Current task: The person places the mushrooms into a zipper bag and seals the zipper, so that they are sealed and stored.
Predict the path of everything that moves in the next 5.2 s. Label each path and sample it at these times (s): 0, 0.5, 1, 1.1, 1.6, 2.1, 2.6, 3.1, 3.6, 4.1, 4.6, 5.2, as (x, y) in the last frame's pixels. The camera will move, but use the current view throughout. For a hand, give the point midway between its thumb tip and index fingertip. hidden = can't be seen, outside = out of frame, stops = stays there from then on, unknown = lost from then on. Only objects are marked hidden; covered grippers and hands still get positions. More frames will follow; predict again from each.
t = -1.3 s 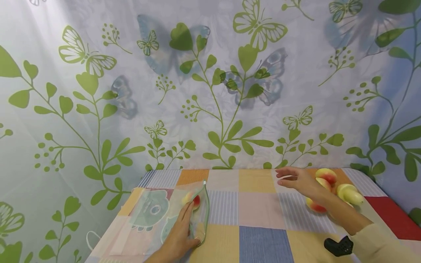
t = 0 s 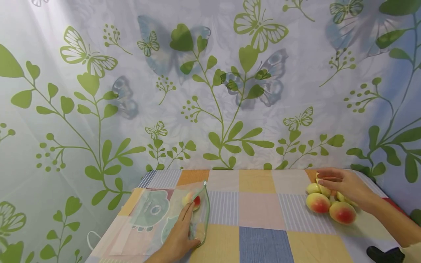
yellow and red toy mushroom: (343, 197) (343, 197) (343, 197) (343, 197) (348, 194) (351, 193) (345, 182) (331, 171) (316, 170) (299, 171) (278, 170) (264, 174)
right hand: (321, 177) (341, 176) (357, 185) (359, 187) (361, 194) (364, 194) (360, 183) (343, 175) (327, 173) (309, 174) (288, 174) (272, 177)

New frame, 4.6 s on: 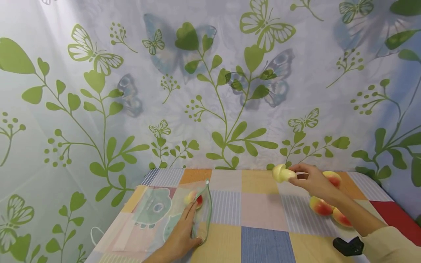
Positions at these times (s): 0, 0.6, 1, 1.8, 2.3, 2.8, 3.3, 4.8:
yellow and red toy mushroom: (283, 173) (268, 177) (255, 178) (237, 185) (225, 192) (216, 195) (206, 203) (199, 196)
right hand: (292, 176) (276, 178) (262, 180) (244, 187) (232, 193) (222, 196) (213, 202) (208, 198)

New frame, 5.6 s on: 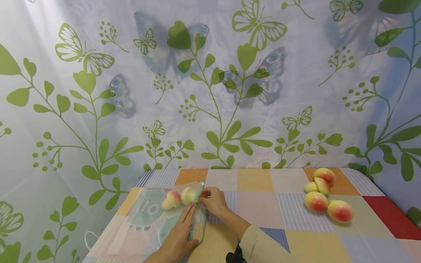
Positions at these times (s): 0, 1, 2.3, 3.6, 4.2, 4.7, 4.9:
yellow and red toy mushroom: (189, 196) (189, 208) stops
right hand: (201, 198) (211, 194) (241, 186) (273, 181) (295, 179) (310, 179) (319, 179)

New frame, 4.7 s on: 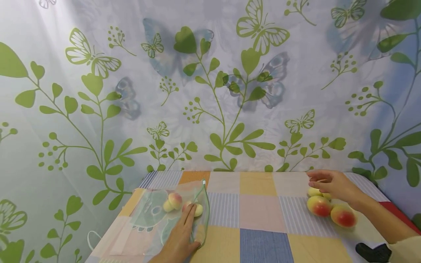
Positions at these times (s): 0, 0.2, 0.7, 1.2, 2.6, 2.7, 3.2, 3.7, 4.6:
yellow and red toy mushroom: (343, 216) (343, 216) (343, 216) (343, 216) (348, 204) (346, 202) (333, 195) (325, 193) (293, 192)
right hand: (313, 181) (322, 182) (339, 190) (343, 202) (358, 199) (357, 196) (343, 191) (334, 189) (301, 188)

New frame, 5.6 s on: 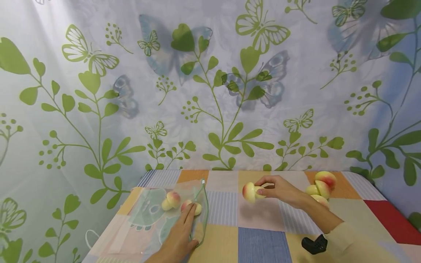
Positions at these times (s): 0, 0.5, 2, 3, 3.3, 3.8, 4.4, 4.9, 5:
yellow and red toy mushroom: (253, 192) (230, 194) (203, 199) (198, 198) (197, 198) (191, 200) (193, 206) stops
right hand: (259, 191) (238, 193) (207, 198) (205, 199) (205, 199) (203, 200) (215, 195) (229, 193) (232, 193)

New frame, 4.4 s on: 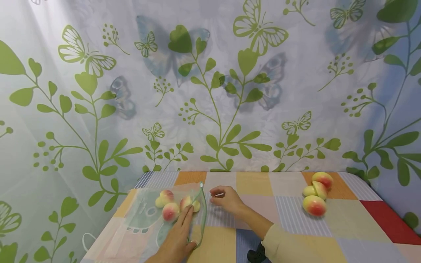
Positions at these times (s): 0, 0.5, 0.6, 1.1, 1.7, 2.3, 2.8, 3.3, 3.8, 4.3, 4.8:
right hand: (213, 198) (226, 195) (229, 195) (247, 190) (264, 189) (283, 186) (301, 186) (316, 190) (320, 200) (321, 205) (318, 205)

